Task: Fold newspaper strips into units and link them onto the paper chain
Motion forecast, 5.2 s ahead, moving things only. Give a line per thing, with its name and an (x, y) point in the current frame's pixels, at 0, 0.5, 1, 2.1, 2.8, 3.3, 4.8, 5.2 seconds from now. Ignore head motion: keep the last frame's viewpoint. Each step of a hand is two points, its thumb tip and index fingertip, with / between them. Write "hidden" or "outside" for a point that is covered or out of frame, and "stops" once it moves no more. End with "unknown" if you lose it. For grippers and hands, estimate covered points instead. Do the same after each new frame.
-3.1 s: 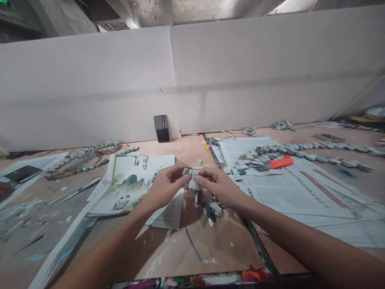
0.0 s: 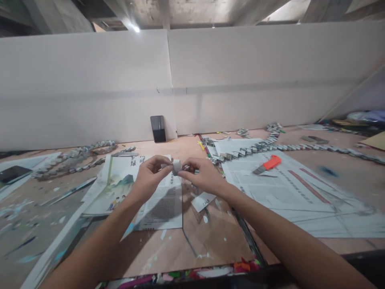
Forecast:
long folded newspaper chain: (247, 152) (242, 153) stops
left hand: (173, 167)/(169, 165) (174, 172)/(176, 171) (171, 172)/(172, 178) (166, 166)/(163, 164) (173, 186)/(177, 187) (174, 176)/(174, 171) (169, 169)/(169, 170) (175, 176)/(177, 174)
right hand: (179, 172)/(182, 174) (183, 179)/(184, 174) (188, 175)/(183, 171) (185, 171)/(182, 172) (187, 175)/(183, 166) (190, 172)/(186, 170) (193, 167)/(188, 163) (178, 189)/(171, 187)

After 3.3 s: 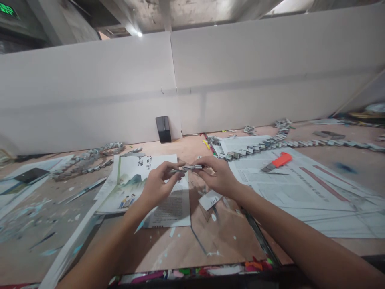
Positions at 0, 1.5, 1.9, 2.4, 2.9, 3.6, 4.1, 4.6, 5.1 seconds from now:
long folded newspaper chain: (249, 151) (247, 151) (247, 150) (245, 151) (246, 151) (247, 151) (238, 158) (234, 160) (233, 159)
left hand: (181, 174)/(181, 170) (176, 168)/(175, 168) (183, 174)/(184, 172) (175, 175)/(168, 177) (171, 168)/(164, 175) (166, 161)/(165, 156) (177, 167)/(172, 161) (180, 164)/(189, 170) (179, 165)/(185, 172)
right hand: (197, 170)/(193, 168) (200, 165)/(195, 161) (186, 186)/(179, 185) (195, 167)/(195, 169) (185, 184)/(182, 181) (189, 177)/(191, 183) (189, 172)/(189, 166) (189, 172)/(190, 170) (189, 172)/(186, 170)

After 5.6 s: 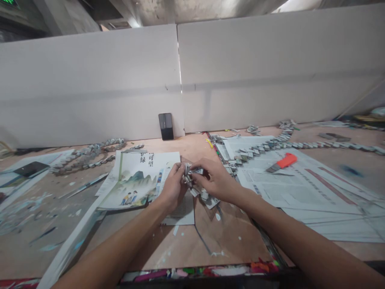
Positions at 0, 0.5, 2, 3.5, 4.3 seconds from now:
left hand: (189, 165)/(188, 169) (194, 172)/(191, 170) (194, 170)/(195, 168) (190, 172)/(189, 168) (191, 172)/(190, 169)
right hand: (196, 174)/(189, 170) (196, 169)/(198, 170) (201, 175)/(196, 176) (195, 170)/(194, 169) (193, 173)/(192, 166)

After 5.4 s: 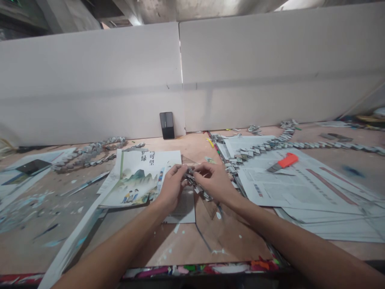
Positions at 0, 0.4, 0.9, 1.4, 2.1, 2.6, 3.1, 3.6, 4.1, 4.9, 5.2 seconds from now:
long folded newspaper chain: (242, 157) (241, 157) (242, 157) (242, 156) (243, 157) (243, 157) (243, 157) (243, 156) (246, 156) (258, 144) (253, 143)
left hand: (189, 166)/(190, 170) (189, 166)/(189, 169) (189, 167)/(189, 170) (185, 163)/(188, 165) (194, 169)/(192, 161) (194, 170)/(194, 163) (192, 171)/(195, 164) (189, 171)/(192, 165) (185, 167)/(187, 158) (190, 146)/(193, 147) (189, 150)/(191, 148)
right hand: (196, 175)/(192, 176) (197, 175)/(191, 175) (195, 176)/(193, 179) (192, 178)/(191, 176) (196, 168)/(197, 171) (197, 166)/(200, 169) (194, 171)/(195, 179) (193, 171)/(195, 185) (196, 167)/(197, 178) (213, 139)/(211, 136) (218, 139)/(218, 140)

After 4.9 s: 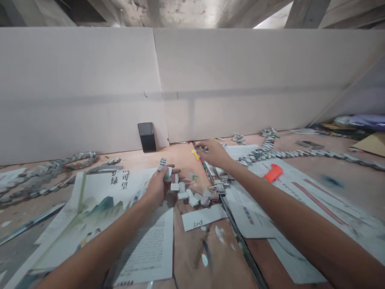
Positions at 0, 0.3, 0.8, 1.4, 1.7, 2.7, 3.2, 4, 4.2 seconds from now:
long folded newspaper chain: (244, 162) (238, 161) (231, 167) (234, 171) (234, 171) (230, 172) (239, 168) stops
small folded paper unit: (205, 149) (206, 149) (178, 161) (173, 165) (173, 165) (178, 167) (180, 168) (174, 160) (173, 158)
left hand: (169, 166)/(174, 166) (169, 170)/(171, 167) (176, 167)/(171, 157) (167, 157)/(175, 161) (164, 155)/(171, 159) (164, 154)/(186, 156) (174, 167)/(185, 173) (159, 155)/(165, 164) (160, 157)/(164, 162)
right hand: (196, 155)/(194, 151) (202, 152)/(203, 153) (180, 161)/(181, 161) (174, 166)/(170, 161) (177, 166)/(175, 169) (177, 179)/(165, 175) (183, 171)/(180, 171) (179, 159)/(177, 157) (178, 158)/(178, 156)

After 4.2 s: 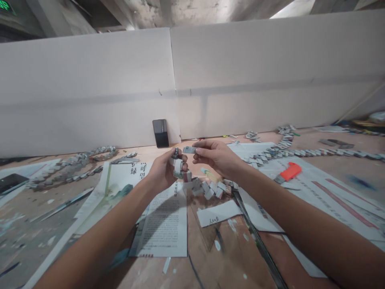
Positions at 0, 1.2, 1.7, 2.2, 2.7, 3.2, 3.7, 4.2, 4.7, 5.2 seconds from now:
small folded paper unit: (189, 149) (191, 150) (191, 150) (190, 151) (203, 144) (198, 160) (202, 146) (199, 146) (203, 144) (207, 151)
left hand: (177, 148)/(181, 154) (180, 149)/(187, 156) (181, 149)/(187, 154) (188, 165)/(189, 157) (184, 164)/(181, 159) (183, 169)/(181, 166) (186, 153)/(188, 161) (179, 148)/(185, 156) (182, 152)/(186, 154) (185, 152)/(186, 153)
right hand: (194, 149)/(194, 148) (194, 154)/(189, 146) (193, 154)/(190, 145) (192, 156)/(189, 146) (200, 153)/(194, 149) (187, 164)/(188, 170) (199, 162)/(194, 152) (197, 154)/(197, 147) (198, 152)/(199, 148) (194, 154)/(196, 154)

